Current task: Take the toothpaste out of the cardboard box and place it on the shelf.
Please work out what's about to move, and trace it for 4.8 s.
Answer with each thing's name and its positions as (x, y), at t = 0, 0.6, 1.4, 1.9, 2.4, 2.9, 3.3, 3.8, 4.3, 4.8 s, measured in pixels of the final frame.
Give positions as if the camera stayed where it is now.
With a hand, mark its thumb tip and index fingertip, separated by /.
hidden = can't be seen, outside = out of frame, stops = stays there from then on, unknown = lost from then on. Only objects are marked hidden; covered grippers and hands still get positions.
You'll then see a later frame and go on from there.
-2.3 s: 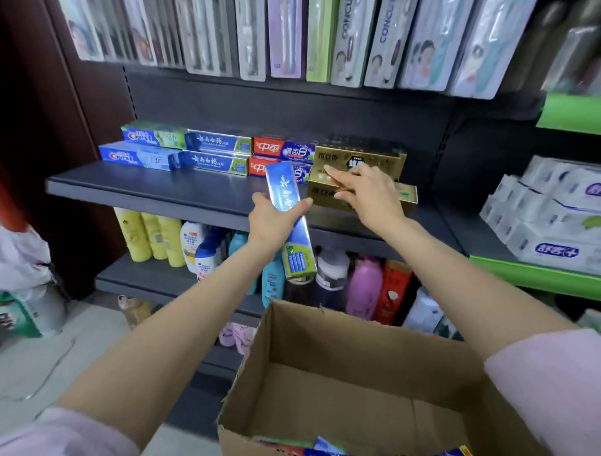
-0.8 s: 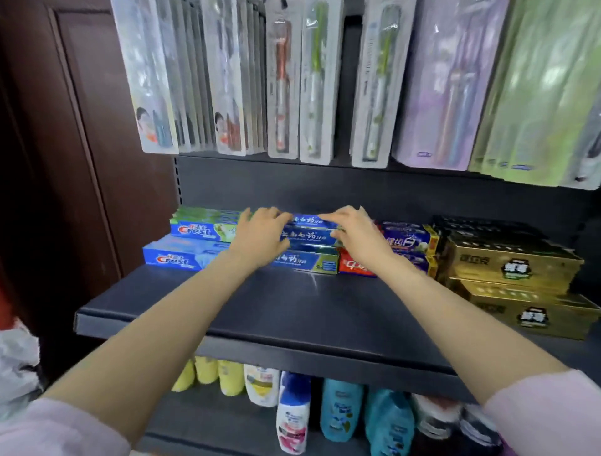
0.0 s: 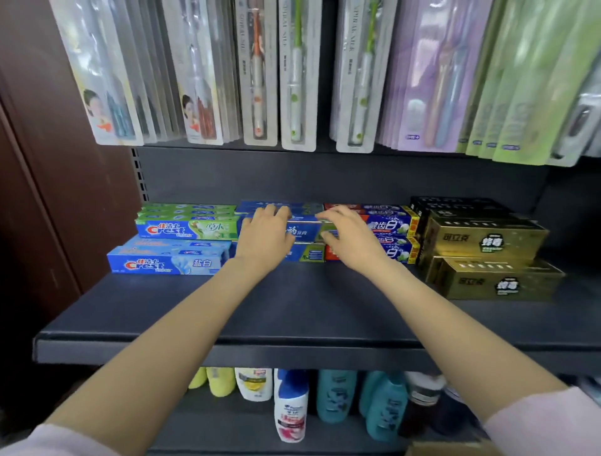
blue Yunnan Baiyao toothpaste box: (296, 230) (273, 229) stops
red and blue Zhonghua toothpaste box: hidden outside outside outside outside outside outside outside (392, 250) (392, 213)
light blue Crest toothpaste box: hidden outside outside outside outside outside outside (518, 426) (296, 266) (299, 238)
left hand: (286, 228)/(285, 212) (516, 400)/(511, 409) outside outside outside outside outside (550, 421)/(515, 412) (316, 259)/(299, 246) (312, 231)/(298, 219)
right hand: (323, 230)/(316, 213) (557, 410)/(550, 414) outside outside outside outside outside outside/(577, 378) (372, 251)/(357, 235) (375, 221)/(362, 201)

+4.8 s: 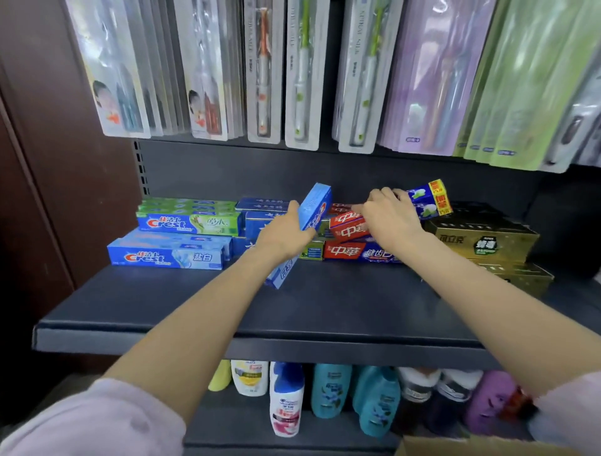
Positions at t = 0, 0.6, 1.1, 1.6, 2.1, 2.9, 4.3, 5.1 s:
red and blue Zhonghua toothpaste box: (390, 212) (368, 254) (368, 255) (379, 259) stops
light blue Crest toothpaste box: (299, 235) (294, 233) (296, 236) (302, 224) (188, 235) (157, 266) hidden hidden
left hand: (312, 228)/(298, 216) (306, 227)/(293, 214) (308, 231)/(295, 216) (304, 201)/(300, 205) (177, 220)/(135, 159) (140, 264)/(150, 239) outside outside
right hand: (374, 220)/(361, 201) (369, 259)/(352, 236) (358, 258)/(351, 234) (307, 224)/(298, 227) (199, 235)/(203, 217) (178, 269)/(186, 240) outside outside

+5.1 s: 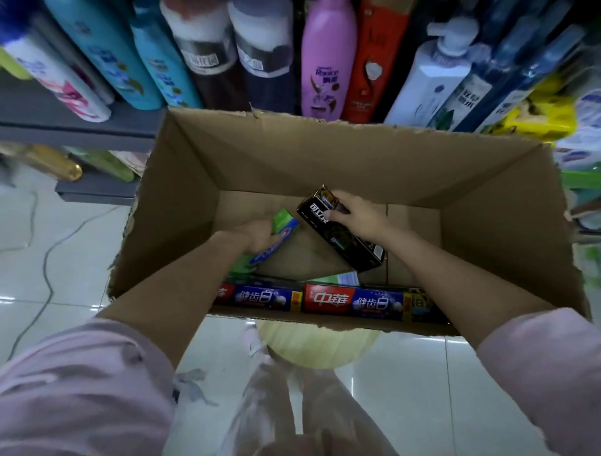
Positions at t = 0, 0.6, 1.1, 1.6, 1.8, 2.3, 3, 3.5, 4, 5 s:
black toothpaste box: (342, 228) (286, 124) outside outside outside outside outside stops
green and blue Crest toothpaste box: (266, 243) (196, 148) outside hidden hidden hidden hidden hidden outside hidden
left hand: (282, 235)/(271, 231) (208, 69)/(209, 70) outside unknown
right hand: (324, 211)/(324, 199) (282, 40)/(255, 58) unknown

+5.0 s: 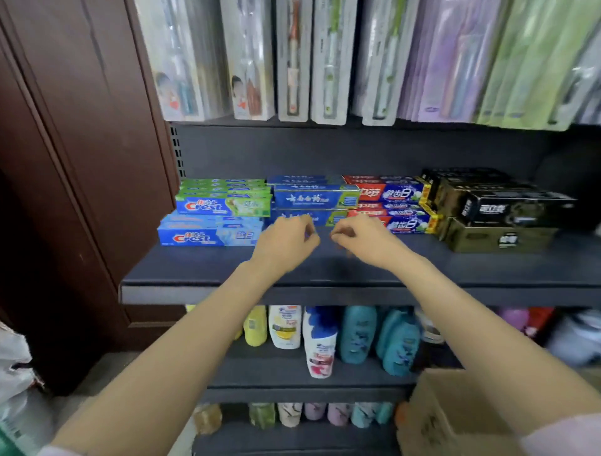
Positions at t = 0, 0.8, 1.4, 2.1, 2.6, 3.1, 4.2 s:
red and blue Zhonghua toothpaste box: hidden outside outside outside outside outside (402, 221)
green and blue Crest toothpaste box: hidden outside outside outside outside outside (353, 231)
left hand: (313, 235)/(312, 237) outside outside outside (552, 454)/(533, 442) (584, 372)/(583, 376) (376, 231)/(358, 195)
right hand: (335, 235)/(331, 242) outside outside outside (589, 442)/(584, 447) outside (410, 228)/(424, 204)

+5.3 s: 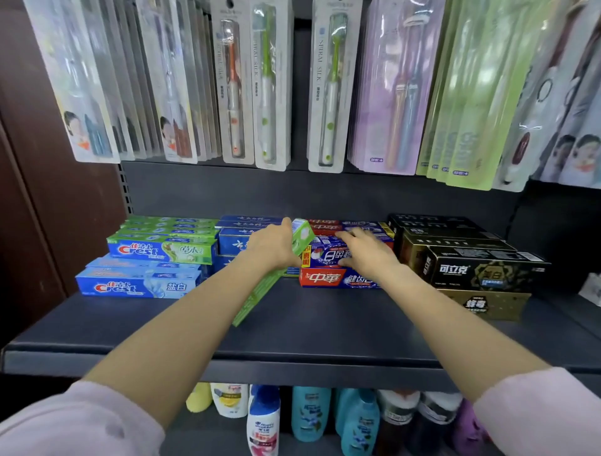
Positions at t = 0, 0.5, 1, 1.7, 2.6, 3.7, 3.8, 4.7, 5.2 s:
red and blue Zhonghua toothpaste box: (338, 251) (335, 249) (345, 210) (350, 244) (343, 254) (352, 250) stops
green and blue Crest toothpaste box: (274, 270) (273, 268) (284, 261) (309, 257) (277, 267) (206, 254) (196, 252) (161, 239) (173, 258)
left hand: (298, 261)/(286, 228) (300, 258)/(284, 227) (317, 235)/(294, 221) (339, 246)/(320, 218) (316, 253)/(299, 229) (154, 242)/(136, 214) (139, 240)/(124, 215) (104, 238)/(124, 227) (126, 251)/(146, 239)
right hand: (341, 259)/(340, 230) (344, 257)/(343, 229) (344, 219)/(353, 201) (370, 244)/(371, 197) (324, 259)/(335, 219) (169, 265)/(178, 247) (159, 257)/(164, 237) (143, 242)/(159, 182) (168, 257)/(175, 234)

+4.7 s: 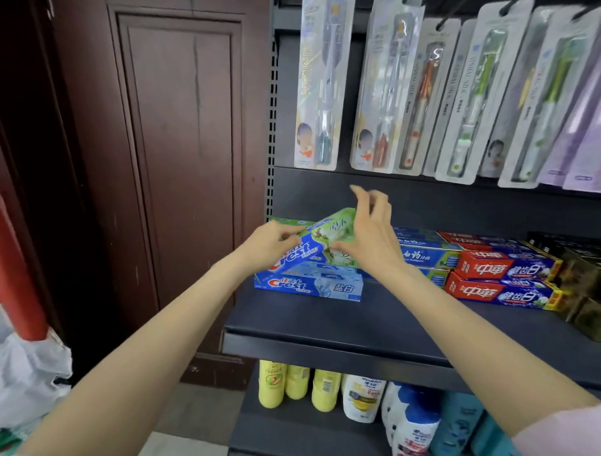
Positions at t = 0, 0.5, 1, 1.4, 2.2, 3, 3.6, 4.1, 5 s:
green and blue Crest toothpaste box: (315, 241) (310, 258) (307, 254) (320, 261) stops
red and blue Zhonghua toothpaste box: hidden hidden hidden hidden outside outside outside outside (307, 268)
green and blue Crest toothpaste box: hidden hidden hidden hidden outside outside outside outside (376, 257)
left hand: (298, 236)/(305, 227) (295, 250)/(306, 240) (332, 252)/(338, 241) (506, 337)/(500, 340) outside outside outside outside (335, 261)/(311, 247)
right hand: (330, 243)/(351, 188) (335, 259)/(335, 237) (362, 259)/(360, 246) (537, 341)/(542, 351) outside outside outside outside (357, 247)/(357, 230)

